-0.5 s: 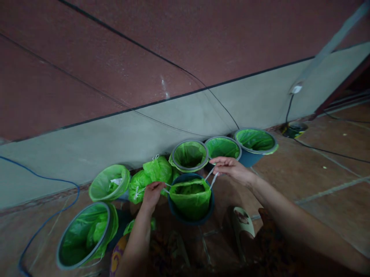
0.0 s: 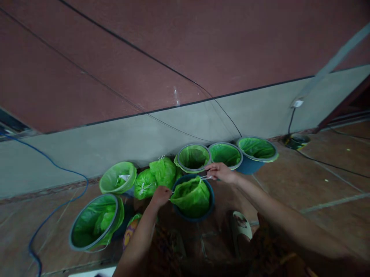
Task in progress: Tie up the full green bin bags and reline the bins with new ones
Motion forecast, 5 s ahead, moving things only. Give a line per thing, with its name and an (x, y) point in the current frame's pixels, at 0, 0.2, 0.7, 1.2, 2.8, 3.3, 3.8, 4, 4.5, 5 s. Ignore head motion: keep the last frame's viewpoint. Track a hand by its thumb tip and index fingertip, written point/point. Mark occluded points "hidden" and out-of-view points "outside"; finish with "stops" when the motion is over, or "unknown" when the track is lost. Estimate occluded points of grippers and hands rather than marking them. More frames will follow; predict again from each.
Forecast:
left hand: (171, 190)/(172, 196) (170, 186)/(172, 191) (164, 176)/(166, 179) (182, 176)/(184, 181) (189, 174)/(192, 177) (192, 185)/(196, 183) (192, 181)/(197, 180) (190, 180)/(192, 183) (185, 181)/(183, 185) (186, 172)/(186, 179)
right hand: (207, 173)/(206, 169) (206, 174)/(206, 170) (211, 159)/(209, 155) (198, 177)/(194, 174) (196, 170)/(199, 173) (198, 181)/(196, 181) (189, 184)/(189, 184) (195, 176)/(194, 179) (212, 176)/(211, 183) (207, 164)/(208, 167)

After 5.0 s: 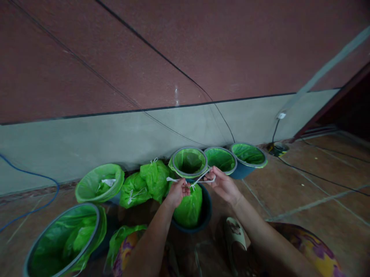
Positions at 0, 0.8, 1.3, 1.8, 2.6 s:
left hand: (187, 178)/(186, 185) (195, 185)/(196, 190) (192, 184)/(194, 188) (188, 186)/(189, 188) (192, 192)/(194, 194)
right hand: (213, 169)/(212, 173) (192, 176)/(189, 176) (189, 192)/(187, 187) (192, 191)/(189, 194) (192, 192)/(194, 193)

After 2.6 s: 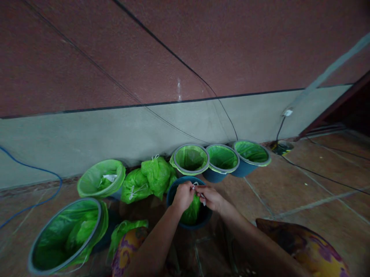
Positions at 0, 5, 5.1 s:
full green drawstring bin bag: (190, 210) (136, 228) (136, 228)
empty green bin bag: hidden (76, 221) (81, 234)
left hand: (193, 189)/(195, 191) (49, 230)/(56, 210) (47, 244)/(61, 209)
right hand: (193, 189)/(195, 190) (205, 205)/(203, 196) (192, 214)/(191, 192)

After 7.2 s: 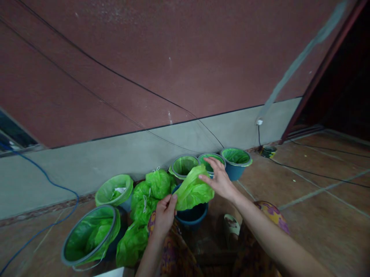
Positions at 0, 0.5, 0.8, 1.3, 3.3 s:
empty green bin bag: (194, 190) (202, 192) (195, 183) (183, 175) (179, 190)
left hand: (177, 196)/(177, 207) (192, 187)/(189, 174) (182, 176)/(180, 173) (162, 173)/(159, 174) (146, 209)/(147, 206)
right hand: (198, 177)/(201, 162) (187, 181)/(186, 186) (203, 174)/(201, 173) (196, 189)/(194, 184) (197, 186)/(198, 189)

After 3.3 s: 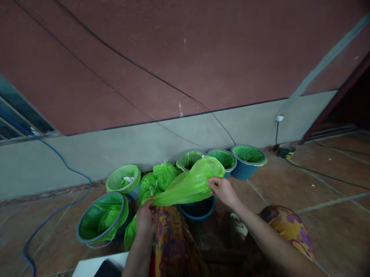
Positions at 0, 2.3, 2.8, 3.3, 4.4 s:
empty green bin bag: (188, 185) (151, 232) (172, 197) (199, 184) (200, 179)
left hand: (154, 201)/(155, 198) (143, 255)/(142, 246) unknown
right hand: (207, 183)/(207, 186) (179, 194)/(180, 195) (209, 167)/(208, 167) (191, 209)/(177, 193) (272, 152)/(264, 147)

